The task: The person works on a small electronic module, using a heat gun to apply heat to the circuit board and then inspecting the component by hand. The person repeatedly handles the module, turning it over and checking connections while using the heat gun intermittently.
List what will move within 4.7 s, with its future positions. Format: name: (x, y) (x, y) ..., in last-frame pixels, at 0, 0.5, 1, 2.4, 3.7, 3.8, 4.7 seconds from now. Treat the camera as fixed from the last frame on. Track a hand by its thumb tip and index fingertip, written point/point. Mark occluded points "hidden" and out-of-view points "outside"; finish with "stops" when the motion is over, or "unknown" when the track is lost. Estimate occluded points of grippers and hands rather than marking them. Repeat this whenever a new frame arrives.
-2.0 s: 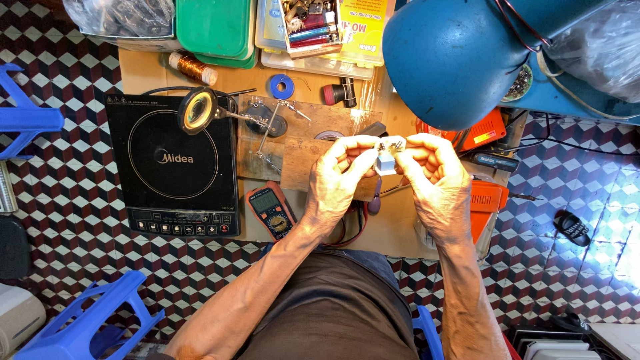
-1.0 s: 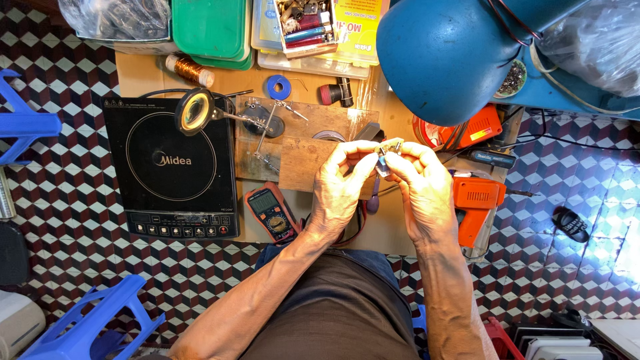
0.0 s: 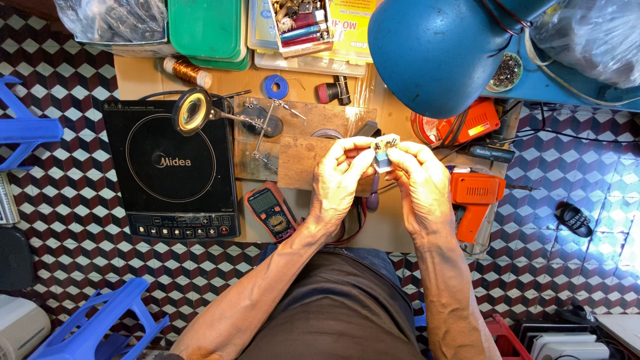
small black electronic module with circuit board and blue relay: (383, 150) (381, 147) (382, 150) (380, 151) (381, 169) (381, 170) (366, 180)
left hand: (368, 154)/(370, 144) (363, 153)/(366, 142) (364, 155)/(371, 142) (362, 155)/(369, 143) (358, 185)/(364, 130) (360, 186)/(372, 138) (338, 168)/(367, 164)
right hand: (396, 153)/(394, 146) (387, 160)/(395, 144) (384, 168)/(398, 146) (380, 169)/(392, 145) (416, 192)/(392, 175) (415, 193)/(391, 175) (408, 189)/(386, 185)

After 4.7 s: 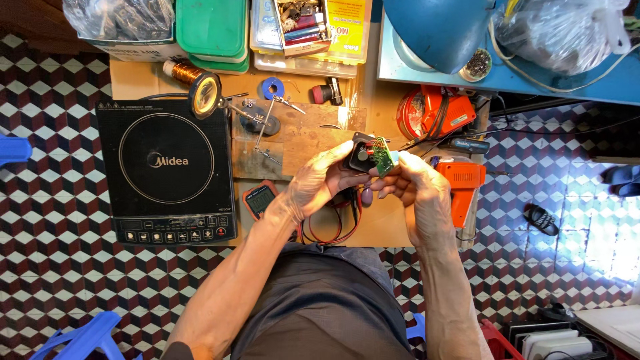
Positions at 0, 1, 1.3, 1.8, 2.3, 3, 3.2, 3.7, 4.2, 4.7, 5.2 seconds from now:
small black electronic module with circuit board and blue relay: (370, 155) (370, 156) (365, 155) (361, 162) (357, 146) (352, 141) (351, 144) (351, 144) (351, 144) (343, 145) (345, 152)
left hand: (345, 145)/(369, 143) (341, 148)/(358, 151) (335, 149)/(355, 148) (342, 145)/(370, 146) (339, 144)/(359, 143) (343, 150)/(357, 131) (343, 151)/(351, 128) (345, 156)/(349, 129) (347, 162)/(348, 125) (336, 152)/(350, 141) (328, 159)/(344, 148)
right hand: (408, 157)/(387, 159) (403, 162)/(391, 159) (392, 170)/(388, 159) (383, 166)/(381, 154) (378, 155)/(377, 144) (355, 165)/(368, 143) (354, 170)/(367, 147) (356, 172)/(367, 146) (357, 174)/(369, 145) (343, 169)/(361, 143) (341, 174)/(358, 148)

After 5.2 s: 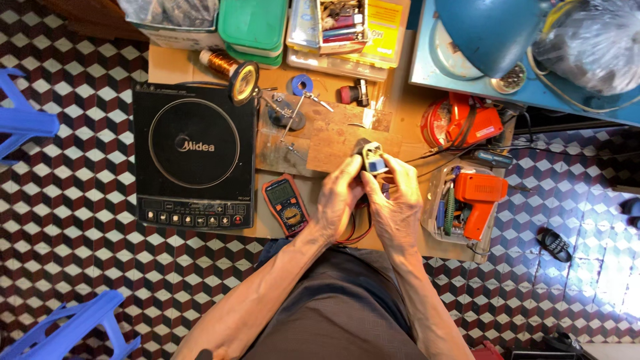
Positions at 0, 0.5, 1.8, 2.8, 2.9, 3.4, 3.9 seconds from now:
small black electronic module with circuit board and blue relay: (371, 156) (374, 186) (353, 149) (353, 148) (351, 148) (352, 148) (343, 141)
left hand: (352, 161)/(369, 152) (385, 201)/(376, 184) (353, 159)/(347, 132) (352, 157)/(351, 138) (352, 156)/(351, 138) (351, 155)/(352, 139) (345, 153)/(330, 125)
right hand: (365, 176)/(385, 153) (367, 205)/(403, 178) (392, 154)/(392, 154) (364, 150)/(367, 143) (363, 149)/(365, 142) (363, 147)/(366, 139) (373, 149)/(376, 146)

